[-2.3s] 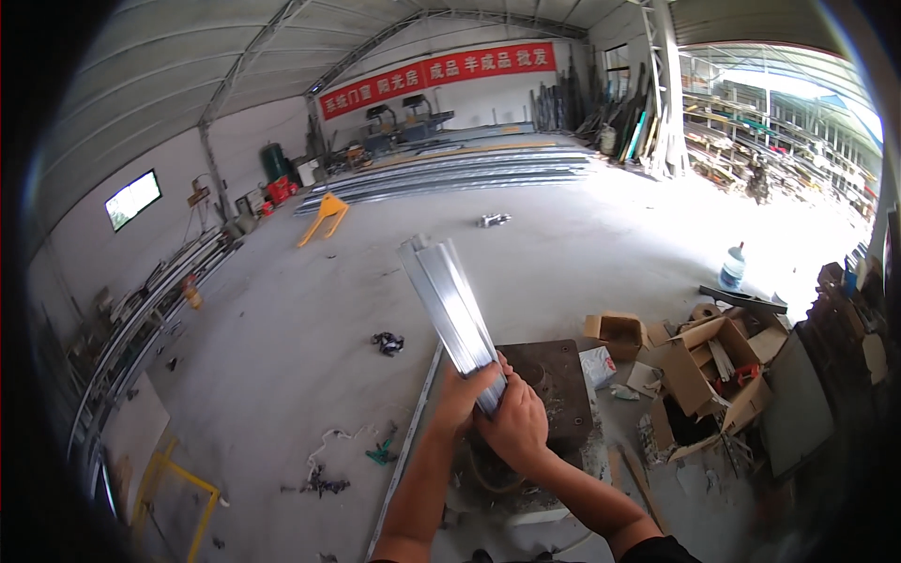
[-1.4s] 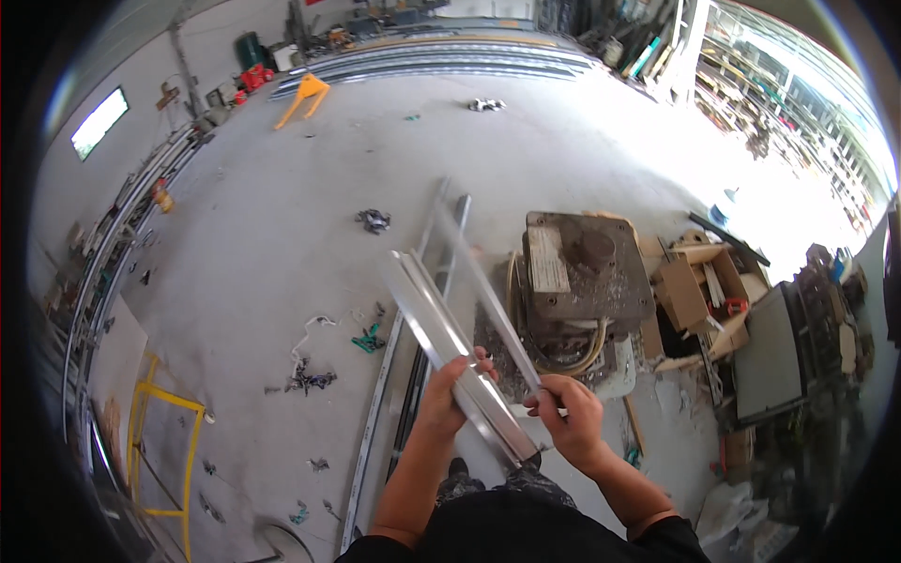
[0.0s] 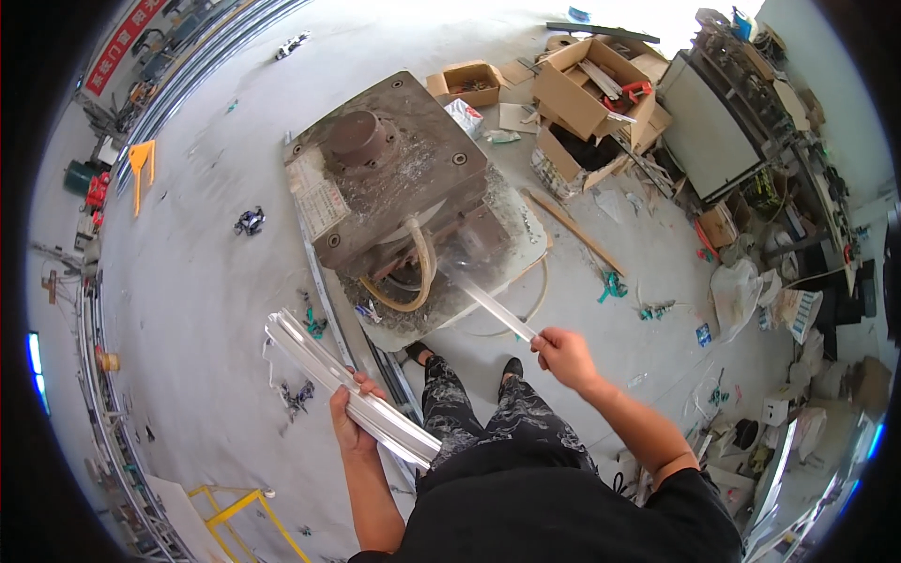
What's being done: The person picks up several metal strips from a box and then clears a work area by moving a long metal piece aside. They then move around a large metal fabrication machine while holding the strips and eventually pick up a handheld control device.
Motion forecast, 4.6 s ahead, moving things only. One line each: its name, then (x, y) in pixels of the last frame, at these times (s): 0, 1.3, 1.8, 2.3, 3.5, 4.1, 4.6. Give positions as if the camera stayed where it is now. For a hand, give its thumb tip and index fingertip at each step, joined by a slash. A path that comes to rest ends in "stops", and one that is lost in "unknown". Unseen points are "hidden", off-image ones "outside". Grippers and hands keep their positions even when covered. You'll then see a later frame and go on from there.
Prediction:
bundle of silver metal strips: (352, 391) (371, 435) (357, 516) (374, 544) (369, 433) (295, 373) (323, 371)
single thin silver metal strip: (496, 310) (501, 294) hidden hidden (501, 311) (496, 328) (486, 329)
left hand: (344, 390)/(350, 371) (375, 437)/(388, 417) (361, 520)/(361, 498) (391, 548)/(386, 532) (362, 432)/(365, 414) (287, 372)/(292, 355) (313, 370)/(319, 350)
right hand: (536, 340)/(538, 353) (508, 304)/(508, 309) (470, 267)/(474, 272) (476, 319)/(481, 326) (510, 320)/(513, 336) (494, 327)/(496, 343) (483, 325)/(481, 340)

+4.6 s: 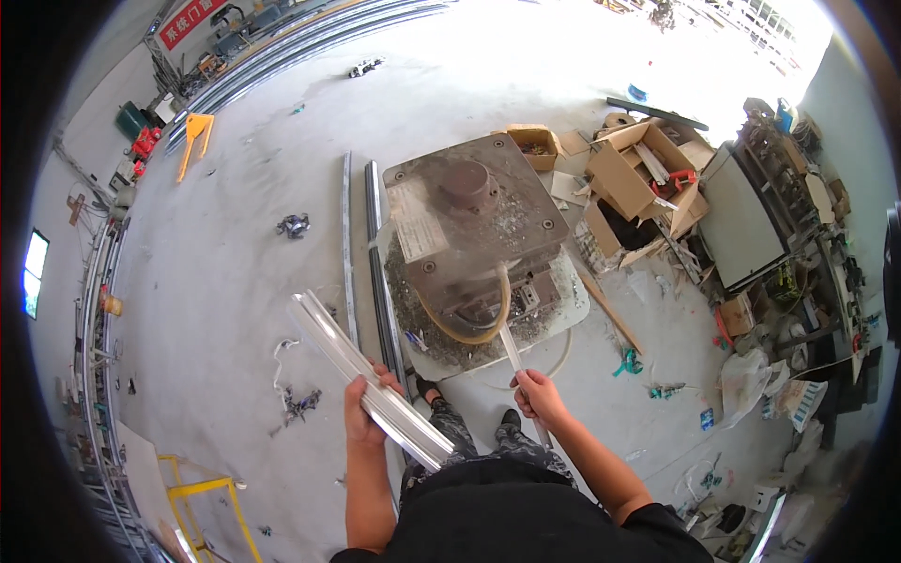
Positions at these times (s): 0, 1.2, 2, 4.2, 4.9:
bundle of silver metal strips: (370, 383) (387, 542) outside hidden hidden
left hand: (362, 379)/(370, 362) (335, 535)/(337, 518) outside unknown
right hand: (520, 373)/(515, 386) (578, 284)/(583, 269) (461, 431)/(463, 430) outside outside

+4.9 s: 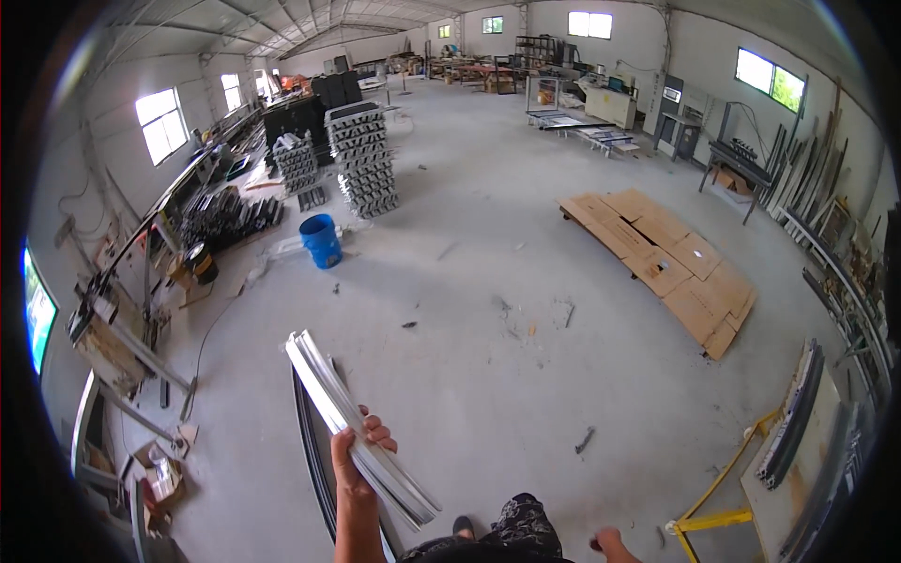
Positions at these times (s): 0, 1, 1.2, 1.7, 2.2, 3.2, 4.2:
bundle of silver metal strips: (353, 432) (401, 164) (413, 142) (417, 116) (417, 101) (405, 89) (405, 85)
left hand: (346, 440)/(358, 420) (400, 160)/(400, 161) (415, 141)/(414, 142) (420, 115)/(418, 117) (421, 101)/(422, 102) (405, 88)/(404, 89) (405, 83)/(405, 85)
right hand: (586, 538)/(588, 539) (542, 300)/(545, 305) (561, 315)/(564, 318) (497, 178)/(497, 181) (508, 193)/(511, 195) (468, 148)/(470, 150) (443, 115)/(444, 116)

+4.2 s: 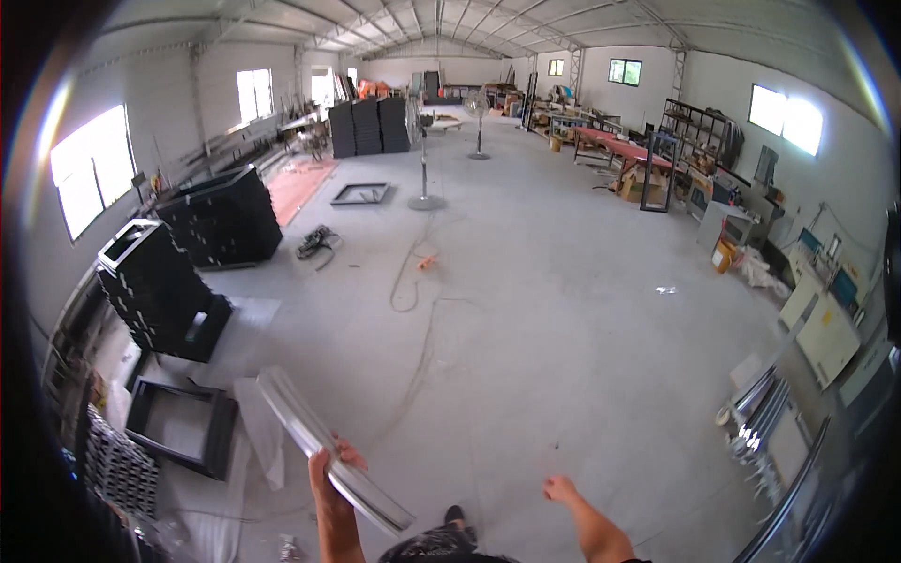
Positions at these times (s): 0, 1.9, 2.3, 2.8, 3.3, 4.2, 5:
bundle of silver metal strips: (327, 453) (414, 205) (406, 225) (426, 253) (428, 257) (431, 258) (436, 255)
orange power strip: (427, 262) (427, 262) (427, 262) (422, 279) (439, 282) stops
black power cord with plug: hidden (427, 244) (427, 244) (427, 244) (427, 244) (438, 245) (452, 246)
left hand: (323, 446)/(334, 431) (414, 202)/(413, 208) (406, 221)/(408, 229) (427, 246)/(430, 253) (428, 251)/(433, 258) (431, 250)/(437, 256) (436, 248)/(442, 255)
right hand: (546, 487)/(547, 493) (476, 228)/(478, 232) (451, 249)/(452, 252) (431, 277)/(431, 279) (450, 288)/(450, 288) (461, 278)/(461, 275) (482, 259)/(483, 258)

